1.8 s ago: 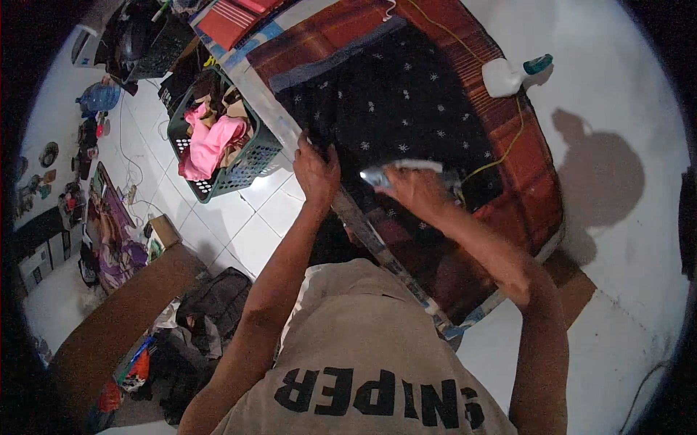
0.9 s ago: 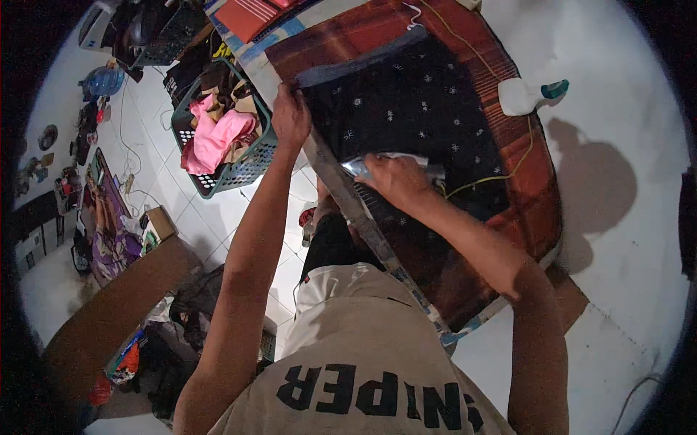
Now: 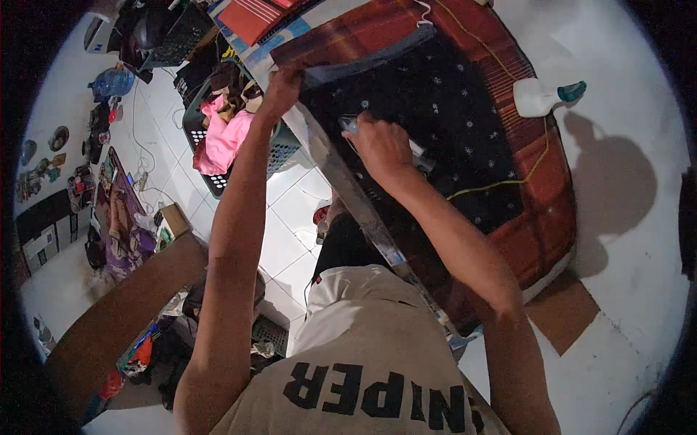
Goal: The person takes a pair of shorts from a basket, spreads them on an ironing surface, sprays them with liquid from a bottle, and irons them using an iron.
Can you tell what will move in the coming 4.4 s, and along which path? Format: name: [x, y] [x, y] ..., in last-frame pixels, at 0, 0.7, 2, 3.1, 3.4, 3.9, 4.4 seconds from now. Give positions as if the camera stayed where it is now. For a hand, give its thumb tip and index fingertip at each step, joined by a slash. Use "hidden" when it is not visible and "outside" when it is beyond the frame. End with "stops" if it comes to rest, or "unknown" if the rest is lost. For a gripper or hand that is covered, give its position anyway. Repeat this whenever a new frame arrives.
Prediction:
dark patterned shorts: [419, 125] [417, 125] [418, 139] stops
clothes iron with yellow cord: [387, 147] [396, 164] [418, 239] [463, 241] [457, 229] [455, 213] [467, 220]
left hand: [300, 73]/[305, 67] [317, 80]/[315, 68] [335, 96]/[319, 74] [395, 153]/[393, 123] stops
right hand: [345, 138]/[364, 131] [363, 156]/[382, 151] [403, 254]/[403, 238] [452, 264]/[448, 251] [452, 234]/[460, 223] [451, 209]/[466, 208] [470, 212]/[485, 215]

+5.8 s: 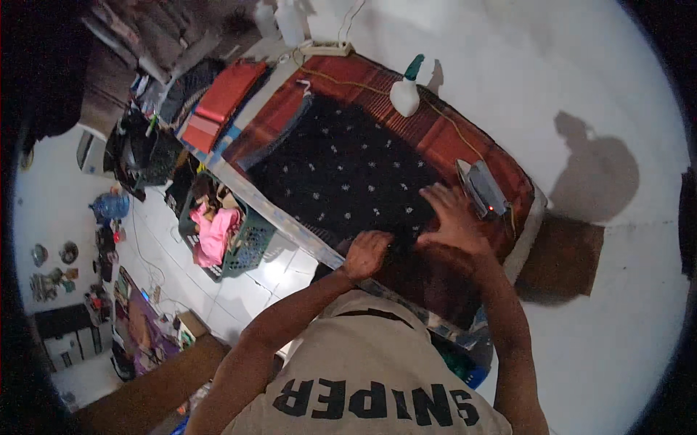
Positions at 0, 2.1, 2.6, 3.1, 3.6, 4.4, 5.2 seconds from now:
dark patterned shorts: [343, 172] [320, 158] [320, 158] [322, 160] [332, 174] stops
left hand: [382, 249]/[388, 236] [270, 189]/[269, 190] [272, 204]/[266, 209] [267, 223]/[277, 209] [260, 157]/[267, 156] [270, 200]/[264, 199] [261, 203]/[261, 202]
right hand: [425, 225]/[428, 186] [368, 190]/[376, 184] [361, 185]/[368, 171] [366, 217]/[354, 199] [368, 150]/[374, 149] [391, 197]/[397, 196] [386, 197]/[384, 199]

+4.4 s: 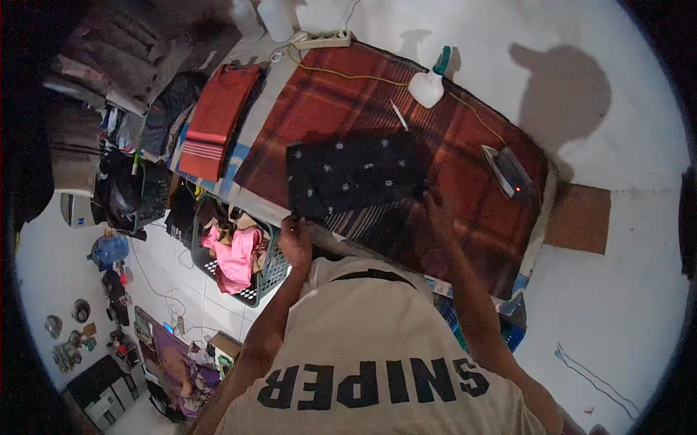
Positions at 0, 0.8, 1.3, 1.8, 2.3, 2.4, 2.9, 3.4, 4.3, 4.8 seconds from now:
clothes iron with yellow cord: [506, 172] [506, 172] [506, 172] [506, 172] [506, 172] [515, 175] [463, 173] [399, 185] [391, 166] [335, 208]
left hand: [303, 218]/[295, 218] [292, 222]/[290, 220] [291, 218]/[295, 216] [297, 215]/[293, 203] [289, 202]/[279, 189] [306, 198]/[295, 180] [341, 185]/[334, 155] [346, 182]/[344, 153] [309, 158]/[308, 144] [310, 156]/[308, 151]
right hand: [426, 193]/[429, 189] [421, 193]/[418, 195] [421, 204]/[428, 196] [426, 191]/[431, 182] [456, 157]/[467, 154] [487, 154]/[502, 154] [454, 167]/[463, 163] [404, 182]/[415, 178] [397, 158]/[406, 153] [322, 225]/[334, 213]

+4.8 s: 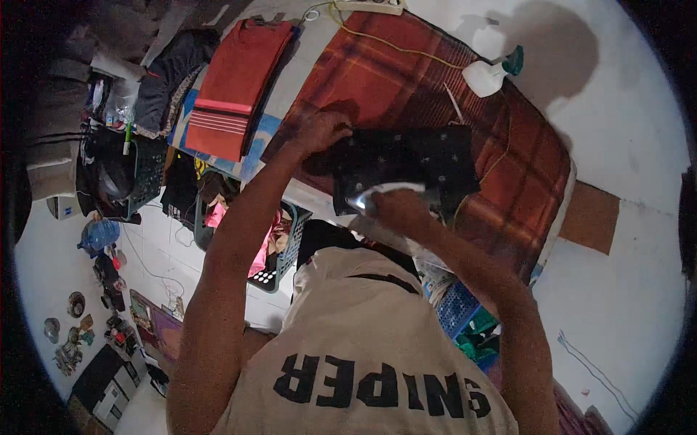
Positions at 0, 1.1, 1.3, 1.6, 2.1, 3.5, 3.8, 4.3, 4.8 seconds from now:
dark patterned shorts: [405, 166] [406, 166] [408, 168] [408, 163] [403, 162] [410, 164] [431, 105] [385, 155] [385, 155]
clothes iron with yellow cord: [392, 199] [384, 202] [387, 224] [374, 197] [409, 191] [538, 199] [556, 206] stops
white spray bottle with green nozzle: [488, 75] [488, 75] [488, 75] [488, 75] [488, 75] [488, 75] [488, 75] [486, 75] [458, 137]
left hand: [352, 133]/[347, 127] [351, 132]/[347, 126] [353, 131]/[349, 125] [349, 130]/[346, 122] [346, 130]/[344, 120] [371, 142]/[357, 121] [426, 111]/[426, 61] [438, 240]/[446, 225] [373, 222]/[363, 222]
right hand: [369, 214]/[379, 199] [375, 210]/[384, 200] [378, 231]/[391, 221] [347, 217]/[355, 207] [392, 215]/[402, 199] [529, 168]/[546, 169] [525, 146]/[538, 140] [490, 57]/[509, 51] [426, 81]/[431, 98]

